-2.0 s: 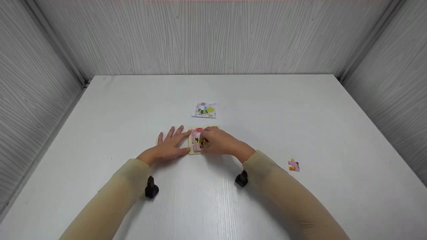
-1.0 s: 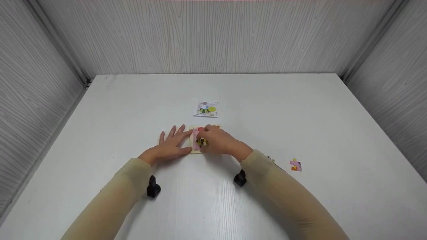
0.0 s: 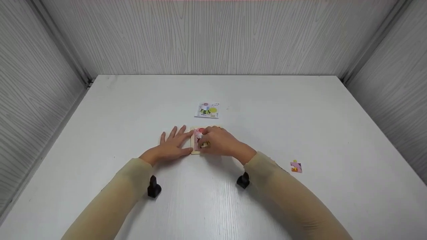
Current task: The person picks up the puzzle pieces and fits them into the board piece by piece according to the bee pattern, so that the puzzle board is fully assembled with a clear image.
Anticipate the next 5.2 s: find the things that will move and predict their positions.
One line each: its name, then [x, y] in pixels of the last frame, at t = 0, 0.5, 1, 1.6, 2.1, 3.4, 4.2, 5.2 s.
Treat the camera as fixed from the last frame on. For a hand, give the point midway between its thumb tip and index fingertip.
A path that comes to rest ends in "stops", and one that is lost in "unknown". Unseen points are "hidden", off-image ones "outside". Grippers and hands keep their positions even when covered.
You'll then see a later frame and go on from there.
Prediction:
pink puzzle piece with bee stripes and legs: [269, 160] [269, 160] [269, 160] [269, 160] [269, 160] [269, 160] [267, 162] [241, 154]
right hand: [197, 147] [198, 148] [197, 148] [199, 147] [213, 146] [261, 150] [267, 161] [242, 152]

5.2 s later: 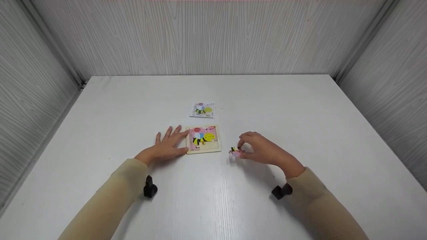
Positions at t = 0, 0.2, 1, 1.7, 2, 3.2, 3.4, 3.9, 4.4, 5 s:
pink puzzle piece with bee stripes and legs: [236, 152] [230, 151] [208, 149] [204, 146] stops
right hand: [237, 151] [231, 149] [209, 146] [204, 144] [203, 143] [203, 143] [203, 143] [200, 144] [200, 144] [201, 148]

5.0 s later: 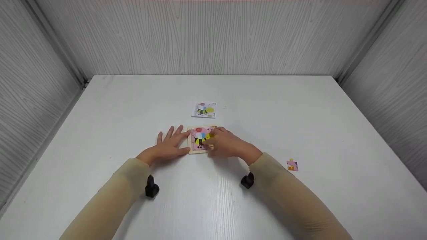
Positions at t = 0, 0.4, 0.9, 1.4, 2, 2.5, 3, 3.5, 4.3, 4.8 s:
pink corner puzzle piece with orange patch: [292, 165] [292, 165] [292, 165] [292, 165] [292, 165] [292, 165] [292, 165] [292, 165] [292, 164] [278, 158]
right hand: [202, 148] [203, 151] [205, 146] [218, 143] [237, 144] [264, 145] [284, 152] [292, 160] [292, 163] [280, 157]

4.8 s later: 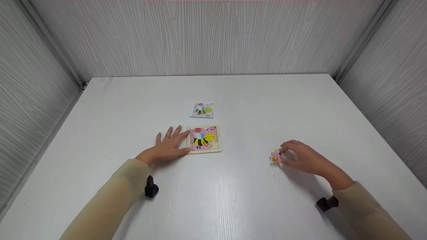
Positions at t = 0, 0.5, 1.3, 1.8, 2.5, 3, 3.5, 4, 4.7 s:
pink corner puzzle piece with orange patch: [276, 157] [264, 153] [241, 148] [222, 146] [214, 146] [214, 145] [213, 146] [213, 145] hidden
right hand: [279, 156] [266, 152] [243, 146] [224, 143] [216, 144] [215, 143] stops

